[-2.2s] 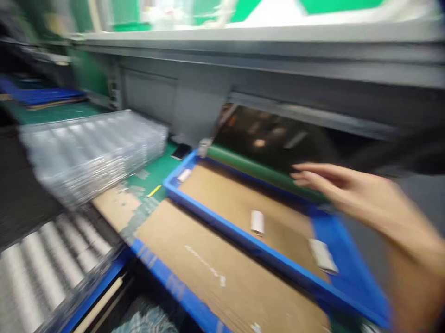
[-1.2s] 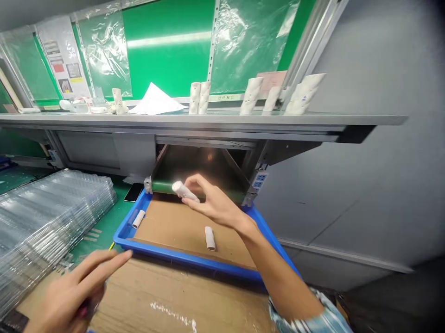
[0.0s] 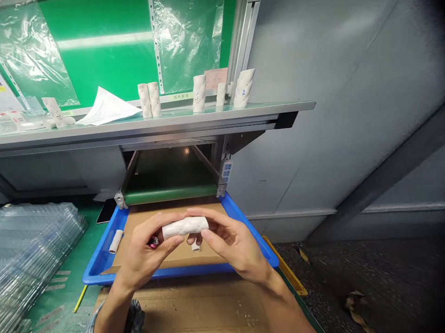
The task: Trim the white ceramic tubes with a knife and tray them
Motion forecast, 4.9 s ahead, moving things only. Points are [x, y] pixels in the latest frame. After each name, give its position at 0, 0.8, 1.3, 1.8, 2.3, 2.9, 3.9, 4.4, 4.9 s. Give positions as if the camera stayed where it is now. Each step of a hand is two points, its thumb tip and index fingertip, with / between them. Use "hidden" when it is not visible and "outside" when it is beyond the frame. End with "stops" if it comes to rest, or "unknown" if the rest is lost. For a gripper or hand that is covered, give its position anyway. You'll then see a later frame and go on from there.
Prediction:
pink-handled knife: [153, 242] [155, 252] [155, 251] [153, 249] [153, 249] [156, 248] [144, 243] stops
left hand: [182, 235]/[183, 218] [185, 242]/[187, 222] [184, 241]/[184, 222] [184, 240]/[185, 221] [183, 241]/[185, 221] [186, 238]/[186, 220] [182, 238]/[176, 225] stops
right hand: [200, 231]/[185, 213] [209, 232]/[194, 222] [212, 229]/[195, 219] [209, 232]/[193, 220] [208, 234]/[192, 219] [222, 213]/[192, 218] [196, 234]/[190, 218] stops

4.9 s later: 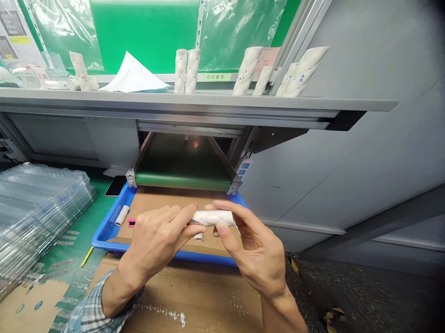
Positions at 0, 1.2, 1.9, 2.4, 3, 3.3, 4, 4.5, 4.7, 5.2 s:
white ceramic tube: [212, 218] [196, 212] [199, 221] [202, 221] [203, 221] [203, 223] [209, 227] [210, 229] [205, 231] [204, 217]
pink-handled knife: [159, 222] [173, 224] [158, 221] [160, 225] [159, 224] [160, 226] [164, 231] [167, 234] [167, 233] [161, 220]
left hand: [202, 225]/[193, 210] [193, 215]/[192, 207] [204, 231]/[184, 223] [202, 229]/[182, 230] [201, 230]/[182, 228] [203, 233]/[182, 230] [208, 235]/[187, 236] [210, 240]/[192, 242] [211, 243]/[201, 225] [181, 214]/[191, 197]
right hand: [216, 225]/[213, 206] [204, 220]/[202, 205] [201, 227]/[191, 208] [205, 227]/[195, 208] [204, 228]/[199, 211] [203, 225]/[200, 209] [205, 227]/[214, 221] [207, 232]/[218, 224] [200, 232]/[211, 221] [203, 223]/[204, 210]

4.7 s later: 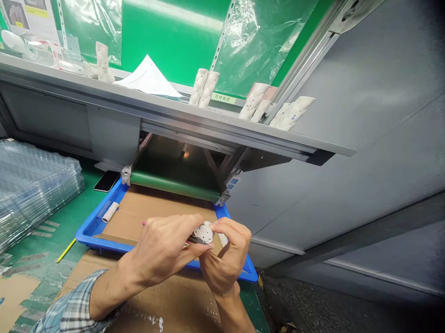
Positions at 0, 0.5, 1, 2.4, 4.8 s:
white ceramic tube: [204, 233] [203, 221] [207, 222] [204, 220] hidden
pink-handled knife: [169, 231] [165, 218] [168, 218] [168, 219] hidden
left hand: [213, 244]/[201, 228] [186, 215]/[195, 200] [194, 222]/[205, 207] [189, 220]/[200, 206] [194, 164]/[193, 157]
right hand: [199, 234]/[211, 225] [200, 226]/[206, 214] [204, 224]/[212, 213] [205, 221]/[211, 215] unknown

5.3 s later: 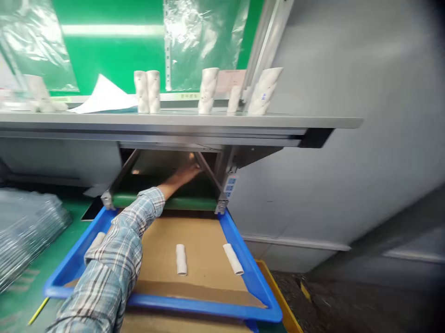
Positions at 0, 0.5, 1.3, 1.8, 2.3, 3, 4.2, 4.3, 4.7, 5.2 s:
white ceramic tube: [192, 158] [206, 257] [170, 243] [168, 246] [170, 245] [172, 248] [170, 250] [171, 251] [165, 246] [176, 250]
pink-handled knife: hidden [159, 269] [120, 260] [116, 264] [118, 266] [116, 270] [114, 273] [117, 272] [123, 268] [118, 255]
left hand: [204, 176]/[203, 170] [207, 288]/[201, 250] [156, 260]/[157, 237] [157, 264]/[160, 242] [154, 264]/[160, 238] [154, 267]/[160, 239] [157, 271]/[163, 244] [154, 269]/[160, 237] [156, 262]/[157, 242] [132, 257]/[135, 269]

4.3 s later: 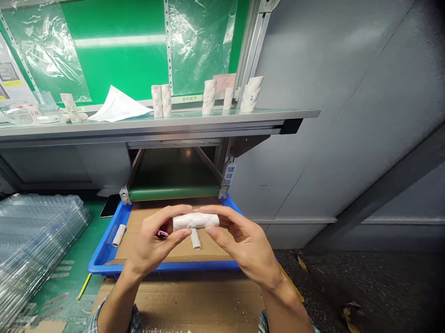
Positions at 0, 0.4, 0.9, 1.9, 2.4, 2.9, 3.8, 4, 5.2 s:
white ceramic tube: [195, 221] [189, 220] [196, 222] [190, 235] [190, 235] [193, 233] [193, 229] [194, 230] [196, 235]
pink-handled knife: [163, 234] [165, 233] [161, 224] [153, 236] [152, 238] [154, 239] [154, 241] [154, 241] [159, 247]
left hand: [189, 228]/[189, 209] [189, 225]/[186, 214] [174, 221]/[173, 233] [199, 244]/[173, 240] [195, 241]/[171, 243] [193, 239]/[174, 244] [193, 238]/[175, 243] [193, 237]/[175, 245] [195, 243]/[180, 256]
right hand: [205, 225]/[199, 211] [194, 227]/[189, 211] [196, 229]/[186, 211] [195, 240]/[182, 224] [195, 237]/[186, 223] [197, 235]/[189, 224] [195, 233]/[188, 216] [195, 231]/[190, 218] [195, 235]/[201, 226]

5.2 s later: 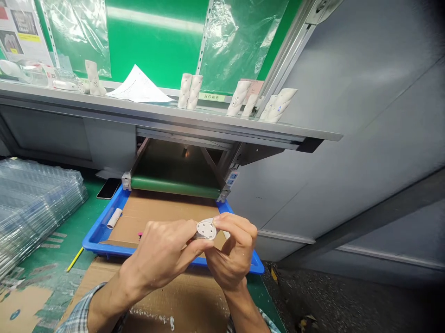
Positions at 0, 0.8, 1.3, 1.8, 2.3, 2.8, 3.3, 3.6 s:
white ceramic tube: [207, 229] [206, 222] [204, 221] [203, 221] [205, 222] [195, 215] [199, 214] [197, 218]
pink-handled knife: [167, 235] [166, 221] [163, 222] [161, 222] [163, 220] [169, 240] [172, 219] [157, 222]
left hand: [207, 237]/[185, 247] [187, 220]/[196, 200] [188, 223]/[200, 207] [184, 223]/[199, 210] [183, 217]/[192, 202] [202, 243]/[213, 236] [188, 218]/[180, 214] [200, 227]/[179, 223]
right hand: [203, 229]/[214, 222] [200, 227]/[205, 211] [203, 225]/[202, 212] [203, 225]/[201, 212] [200, 228]/[206, 208] [202, 230]/[210, 197] [193, 221]/[196, 202] [194, 223]/[193, 205]

